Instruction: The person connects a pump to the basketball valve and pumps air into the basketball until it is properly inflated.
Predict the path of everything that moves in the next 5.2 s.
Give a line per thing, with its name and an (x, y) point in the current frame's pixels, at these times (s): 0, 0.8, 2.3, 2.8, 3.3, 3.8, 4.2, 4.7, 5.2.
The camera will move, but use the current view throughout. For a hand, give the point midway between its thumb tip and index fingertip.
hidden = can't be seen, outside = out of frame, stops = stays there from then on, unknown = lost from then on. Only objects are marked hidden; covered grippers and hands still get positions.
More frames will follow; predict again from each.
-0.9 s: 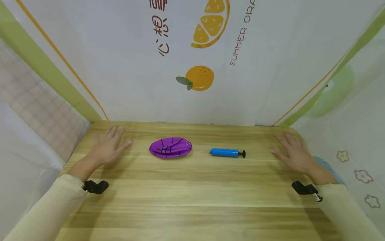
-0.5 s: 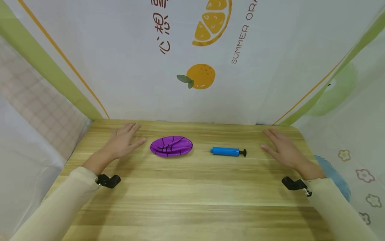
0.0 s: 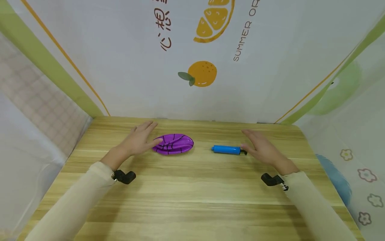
left hand: (156, 131) (176, 141) (175, 145) (175, 145) (175, 145) (174, 145) (174, 146) (178, 151) (179, 152)
right hand: (239, 138) (225, 148) (223, 150) (222, 149) (222, 150) (222, 151) (223, 151) (220, 152) (219, 156)

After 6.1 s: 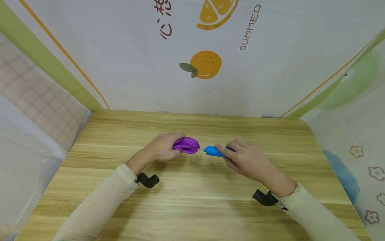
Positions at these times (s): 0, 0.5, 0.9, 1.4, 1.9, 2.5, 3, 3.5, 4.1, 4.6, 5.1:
purple deflated basketball: (180, 145) (181, 145) (181, 144) (183, 144) (184, 145) (186, 146) (190, 148) (191, 148) (187, 149) (188, 149) (191, 150)
left hand: (181, 148) (181, 149) (181, 148) (181, 149) (181, 150) (182, 151) (184, 153) (185, 153) (191, 148) stops
right hand: (218, 153) (217, 153) (216, 154) (215, 153) (213, 154) (212, 154) (211, 155) (210, 155) (210, 154) stops

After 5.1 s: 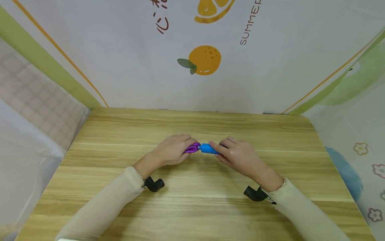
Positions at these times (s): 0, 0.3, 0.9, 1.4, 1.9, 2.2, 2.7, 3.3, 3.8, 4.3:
purple deflated basketball: (190, 149) (192, 149) (194, 149) (190, 147) (189, 146) (187, 144) (181, 138) (172, 134) (171, 136) (163, 136)
blue hand pump: (217, 149) (218, 149) (218, 149) (219, 148) (219, 148) (217, 147) (211, 144) (205, 145) stops
left hand: (192, 147) (192, 147) (195, 147) (194, 146) (192, 145) (190, 142) (184, 138) (179, 134) (181, 137) (195, 144)

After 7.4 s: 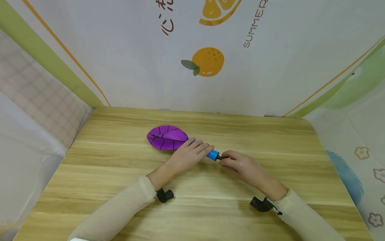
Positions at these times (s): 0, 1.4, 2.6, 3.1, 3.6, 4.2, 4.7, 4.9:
right hand: (218, 168) (239, 180) (233, 176) (225, 171) (221, 169) (224, 172) (238, 173) (244, 176)

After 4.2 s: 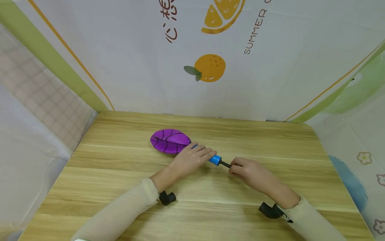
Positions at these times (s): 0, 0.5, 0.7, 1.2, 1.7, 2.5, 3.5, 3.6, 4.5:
right hand: (226, 175) (239, 176) (245, 179) (247, 179) (236, 173) (225, 168) (246, 178) (249, 179) (242, 174)

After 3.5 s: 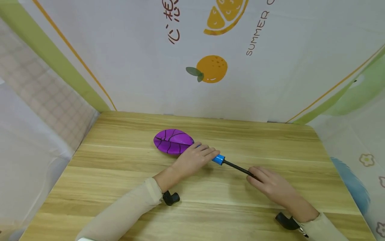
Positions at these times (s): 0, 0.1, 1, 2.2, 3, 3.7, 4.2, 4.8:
right hand: (248, 179) (250, 180) (244, 175) (234, 171) (255, 183) (239, 174) (230, 171) (230, 170)

